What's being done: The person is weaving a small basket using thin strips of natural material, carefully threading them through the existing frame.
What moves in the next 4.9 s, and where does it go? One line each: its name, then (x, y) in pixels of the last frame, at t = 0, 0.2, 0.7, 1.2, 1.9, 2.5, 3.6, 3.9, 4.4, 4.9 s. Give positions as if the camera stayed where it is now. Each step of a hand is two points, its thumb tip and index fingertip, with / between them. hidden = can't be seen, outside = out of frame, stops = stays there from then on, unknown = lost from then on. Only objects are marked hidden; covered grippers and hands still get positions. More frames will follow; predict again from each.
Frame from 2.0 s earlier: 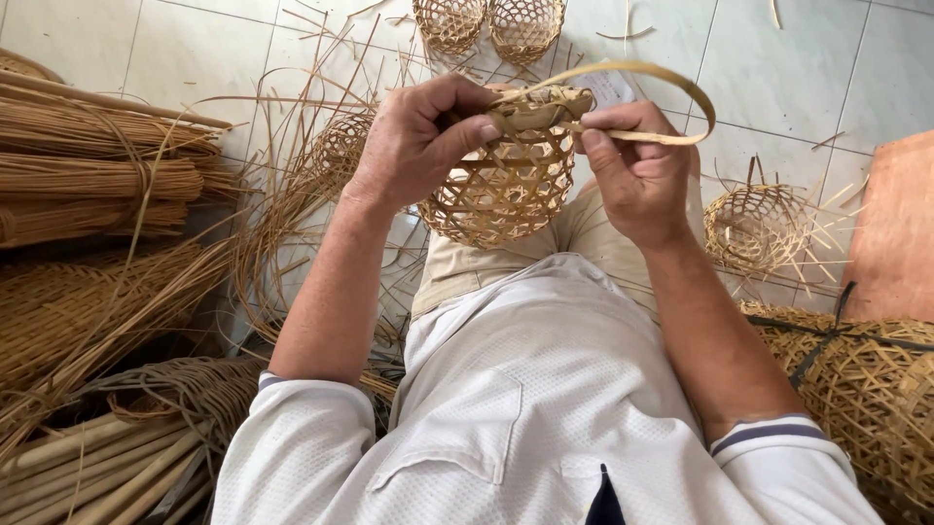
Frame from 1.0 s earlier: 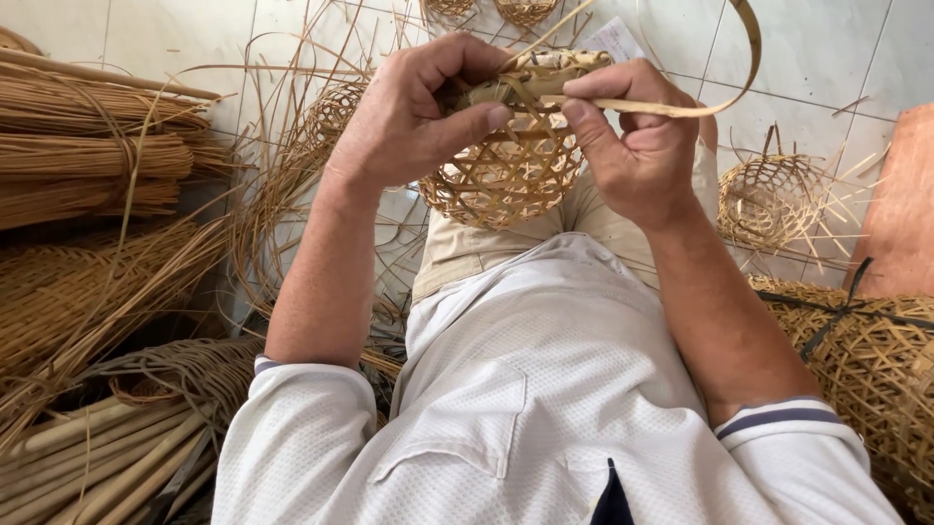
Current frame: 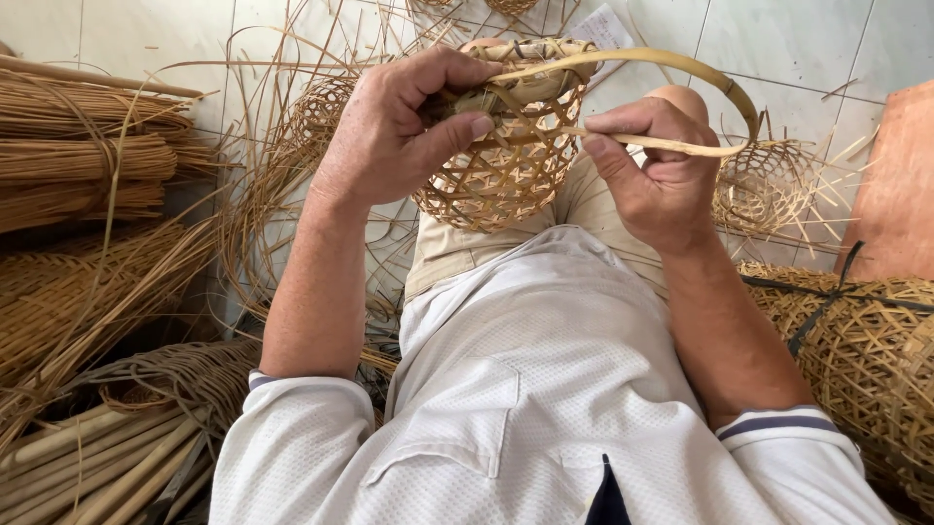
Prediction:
thin flat weaving strip: (736, 92) (725, 115) (619, 193) (847, 108) (749, 110) (704, 121) (713, 132) (704, 140) (653, 243) (632, 352)
left hand: (495, 130)/(493, 82) (491, 126)/(491, 82) (486, 144)/(484, 107) (516, 164)/(516, 122) (508, 166)/(508, 116) (498, 163)/(498, 115) (501, 171)/(500, 125) (503, 174)/(501, 128) (513, 194)/(512, 144) (528, 247)/(535, 208)
right hand: (585, 139)/(594, 130) (617, 156)/(624, 148) (668, 242)/(667, 240) outside/(845, 230) (617, 201)/(637, 201) (567, 183)/(584, 193) (571, 192)/(587, 199) (559, 200)/(572, 205) (529, 228)/(526, 182) (559, 178)/(524, 168)

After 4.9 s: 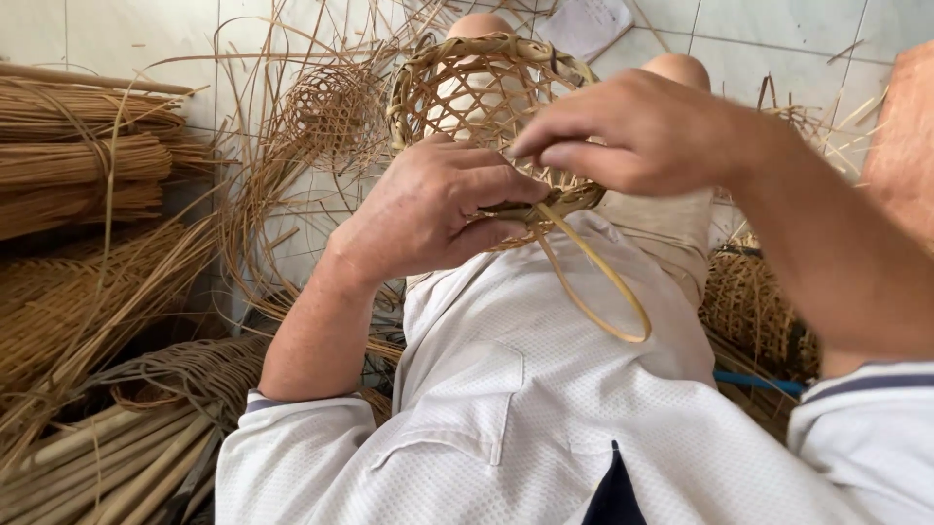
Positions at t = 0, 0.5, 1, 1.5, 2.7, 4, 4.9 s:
small open-weave basket: (490, 131) (507, 129) (519, 140) (524, 169) (538, 181) (542, 180) (531, 179)
thin flat weaving strip: (639, 335) (651, 358) (523, 79) (501, 74) (515, 64) (504, 69) (460, 77)
left hand: (530, 234)/(536, 194) (534, 251)/(553, 214) (522, 233)/(528, 204) (523, 239)/(534, 202) (536, 213)/(522, 189) (550, 189)/(524, 178) (560, 140)/(542, 140)
right hand: (559, 163)/(523, 155) (559, 209)/(541, 217) (541, 88)/(550, 106) (510, 190)/(550, 205) (516, 134)/(520, 118) (539, 170)/(534, 185) (556, 161)/(577, 151)

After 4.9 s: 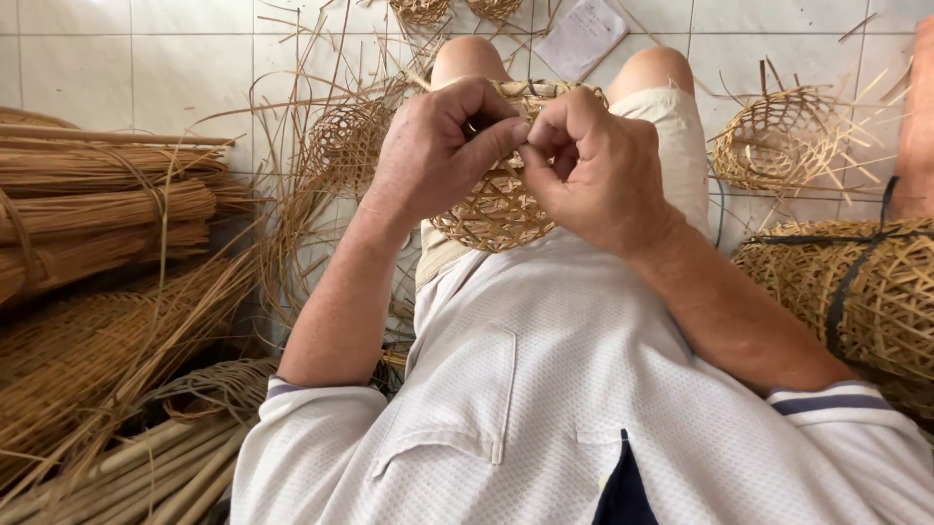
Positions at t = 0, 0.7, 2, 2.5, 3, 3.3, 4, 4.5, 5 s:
small open-weave basket: (504, 172) (483, 188) (488, 173) (473, 172) (476, 167) (470, 168) (470, 168) (465, 169) (465, 175)
thin flat weaving strip: (423, 83) (386, 111) (687, 212) (651, 18) (655, 11) (674, 25) (666, 40) (669, 46) (666, 154)
left hand: (526, 131)/(510, 133) (526, 167)/(508, 156) (502, 154)/(496, 140) (497, 140)/(485, 127) (501, 136)/(489, 125) (501, 135)/(486, 126) (496, 124)/(481, 119) (492, 136)/(479, 133) (494, 151)/(479, 147)
right hand: (527, 153)/(543, 139) (541, 173)/(536, 137) (714, 348)/(711, 347) (530, 159)/(546, 146) (544, 143)/(553, 139) (519, 143)/(523, 133) (516, 127)/(532, 142) (499, 157)/(525, 151) (499, 163)/(525, 159)

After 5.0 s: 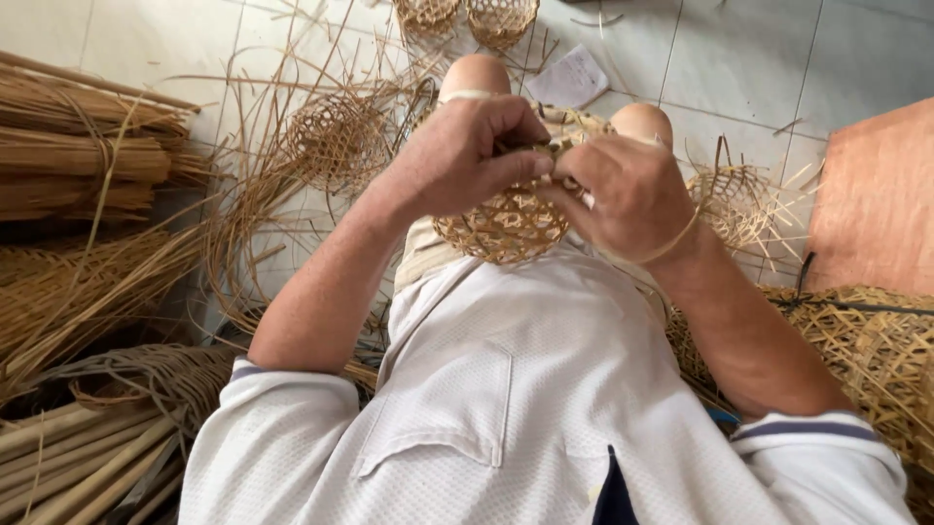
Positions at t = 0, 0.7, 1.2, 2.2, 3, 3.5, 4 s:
small open-weave basket: (511, 184) (515, 185) (516, 185) (499, 232) (506, 208) (520, 191) (524, 181)
thin flat weaving strip: (700, 204) (732, 149) (716, 147) (613, 230) (636, 285) (609, 85) (509, 128)
left hand: (546, 168)/(531, 160) (549, 174)/(536, 160) (542, 164)/(534, 155) (524, 206)/(521, 188) (536, 221)/(535, 196) (518, 215)/(518, 197) (532, 215)/(535, 187)
right hand: (539, 180)/(567, 182) (563, 183)/(581, 186) (548, 176)/(569, 183) (530, 219)/(549, 236) (547, 186)/(557, 201) outside/(674, 4) (538, 173)/(553, 194)

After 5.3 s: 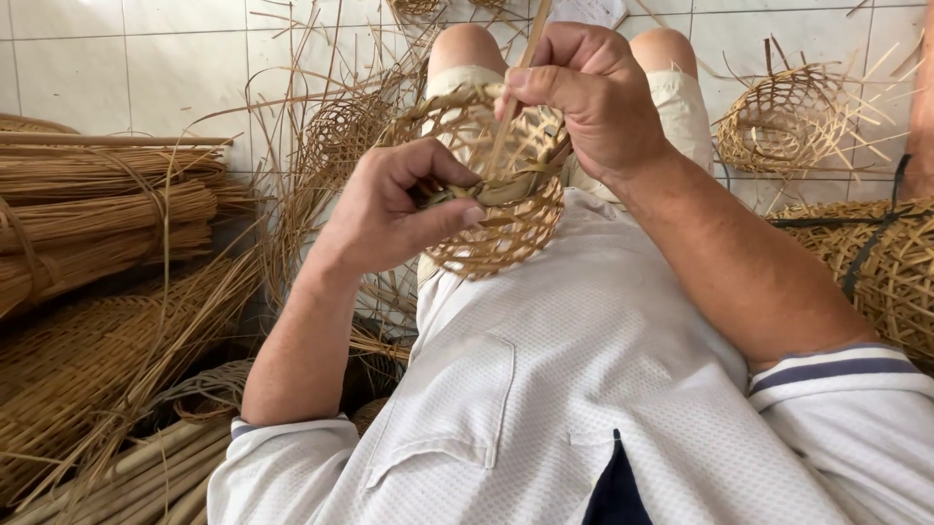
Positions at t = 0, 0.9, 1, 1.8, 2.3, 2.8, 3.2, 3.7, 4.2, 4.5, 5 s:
small open-weave basket: (487, 184) (480, 200) (480, 194) (484, 193) (486, 198) (478, 198) (479, 187) (470, 180) (471, 180) (468, 182) (457, 203)
thin flat weaving strip: (525, 61) (510, 47) (516, 49) (520, 46) (512, 119) (615, 270) (642, 213) (648, 187) (630, 221) (617, 230) (594, 223)
left hand: (480, 216)/(462, 204) (452, 185)/(470, 164) (440, 175)/(468, 153) (472, 189)/(473, 155) (473, 195)/(478, 160) (459, 190)/(472, 155) (470, 208)/(476, 168) (475, 219)/(478, 174) (468, 226)/(477, 194) (458, 219)/(474, 183) (448, 228)/(464, 198)
right hand: (517, 88)/(522, 93) (503, 72)/(510, 87) (515, 65)/(520, 78) (725, 130)/(691, 100) (530, 101)/(505, 104) (611, 271)/(574, 260) (704, 279)/(673, 251) (732, 231)/(701, 205) (717, 257)/(684, 233) (706, 274)/(678, 247) (649, 263)/(634, 260)

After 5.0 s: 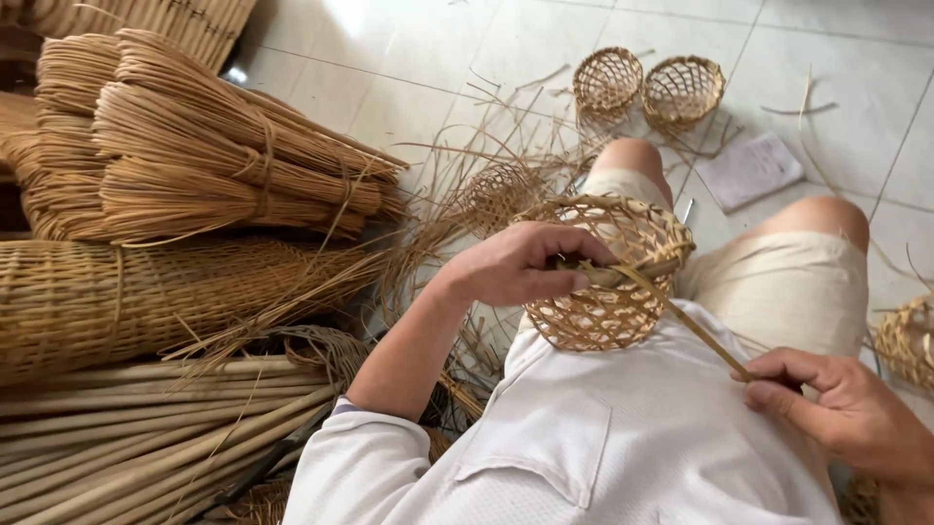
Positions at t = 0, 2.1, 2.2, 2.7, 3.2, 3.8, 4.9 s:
small open-weave basket: (601, 271) (608, 276) (607, 276) (610, 276) (626, 271) stops
thin flat weaving strip: (708, 340) (848, 286) (845, 286) (802, 268) (769, 264) (766, 280) (747, 282)
left hand: (586, 289)/(609, 269) (620, 276)/(642, 259) (619, 278)/(640, 264) (618, 269)/(642, 247) (619, 276)/(643, 253) (621, 267)/(641, 251) (622, 277)/(639, 259)
right hand: (757, 401)/(740, 392) (909, 362)/(905, 350) (887, 365)/(877, 347) (785, 362)/(772, 342) (698, 299)/(695, 286) (678, 294)/(679, 279) (668, 310)/(687, 317)

